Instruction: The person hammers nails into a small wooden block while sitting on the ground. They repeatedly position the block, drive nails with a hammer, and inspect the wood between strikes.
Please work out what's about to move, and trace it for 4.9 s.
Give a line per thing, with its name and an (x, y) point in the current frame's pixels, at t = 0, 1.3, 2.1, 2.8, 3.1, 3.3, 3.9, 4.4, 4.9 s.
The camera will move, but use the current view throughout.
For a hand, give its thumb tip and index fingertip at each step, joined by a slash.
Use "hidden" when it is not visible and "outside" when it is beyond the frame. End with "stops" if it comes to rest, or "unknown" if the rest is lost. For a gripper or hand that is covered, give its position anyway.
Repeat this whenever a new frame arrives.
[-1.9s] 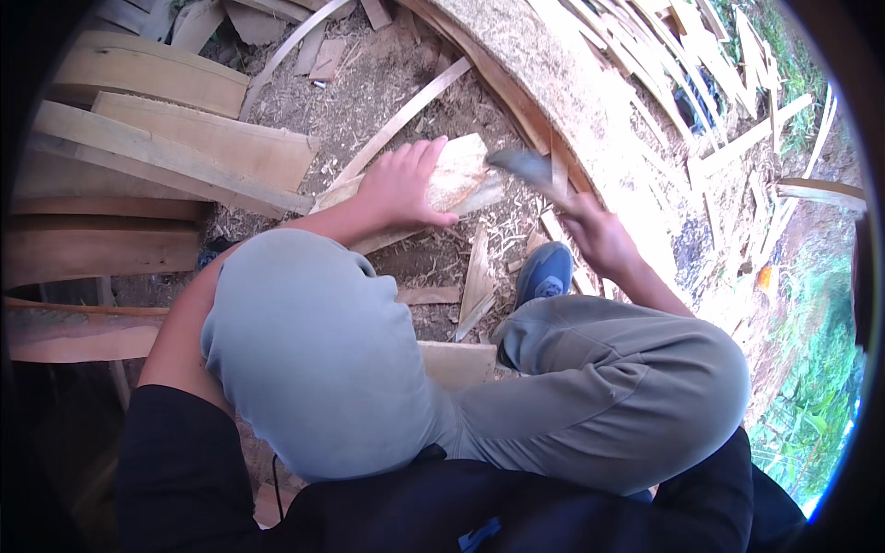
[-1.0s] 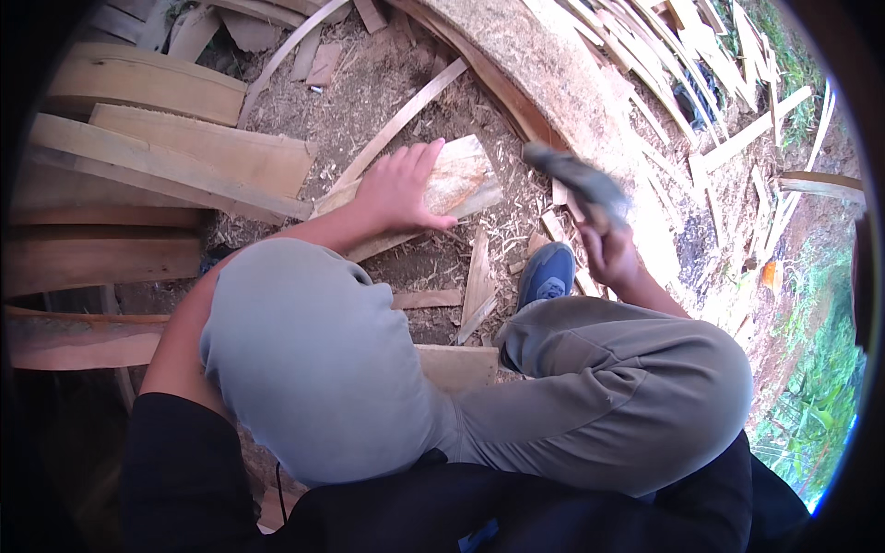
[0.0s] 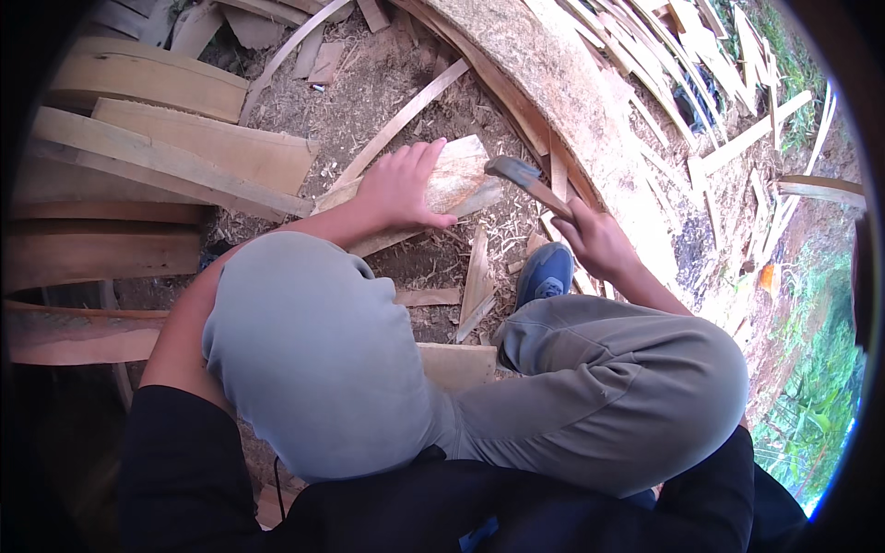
claw hammer with wooden handle: (539, 189) (549, 178) (547, 176) (547, 188) (577, 152) (541, 178) (533, 194) (576, 182) (571, 158)
right hand: (563, 217)/(568, 214) (569, 213)/(581, 213) (567, 213)/(579, 211) (566, 223)/(570, 213) (586, 197)/(581, 186) (565, 211)/(566, 202) (557, 226)/(569, 222) (565, 218)/(570, 209) (579, 206)/(576, 191)

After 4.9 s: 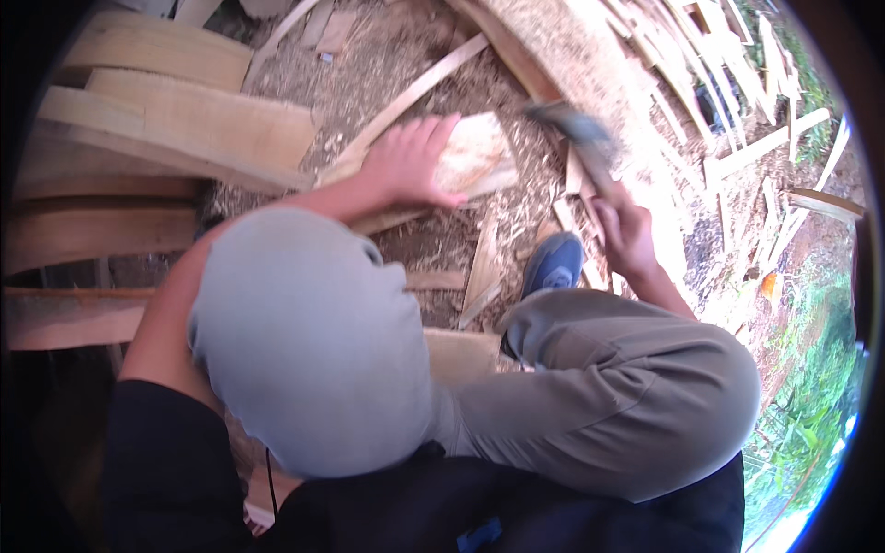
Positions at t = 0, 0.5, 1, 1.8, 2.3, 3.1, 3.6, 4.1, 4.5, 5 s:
claw hammer with wooden handle: (589, 152) (546, 174) (570, 174) (615, 170) (556, 192) (554, 191) (584, 182) (530, 188) (546, 167) (559, 178)
right hand: (594, 202)/(592, 187) (568, 212)/(576, 210) (573, 211)/(577, 200) (584, 207)/(584, 193) (573, 230)/(577, 224) (584, 226)/(586, 222) (582, 214)/(588, 209) (557, 222)/(563, 219) (572, 198)/(578, 202) (572, 215)/(575, 214)

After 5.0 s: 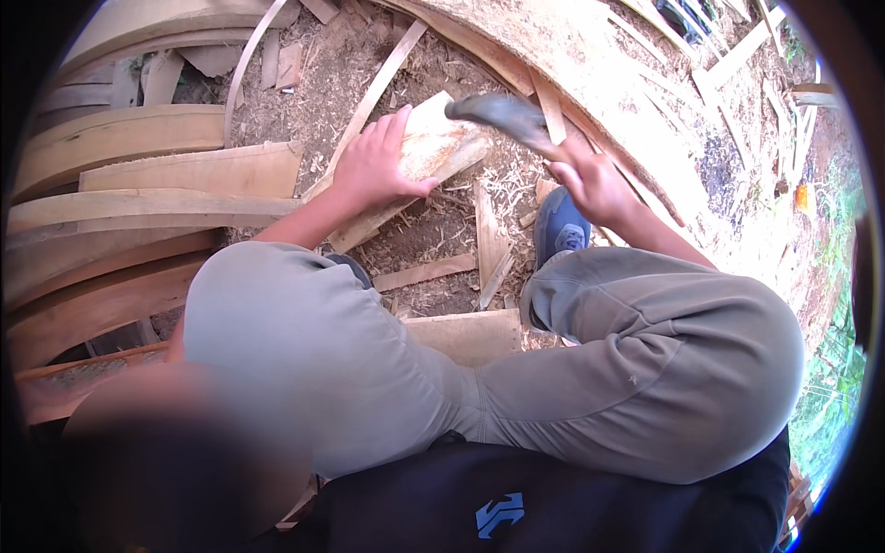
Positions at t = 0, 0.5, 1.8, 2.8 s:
claw hammer with wooden handle: (526, 131) (501, 130) (565, 99) (581, 101)
right hand: (549, 165)/(557, 163) (540, 159)/(551, 161) (565, 145)/(554, 143) (597, 140)/(599, 165)

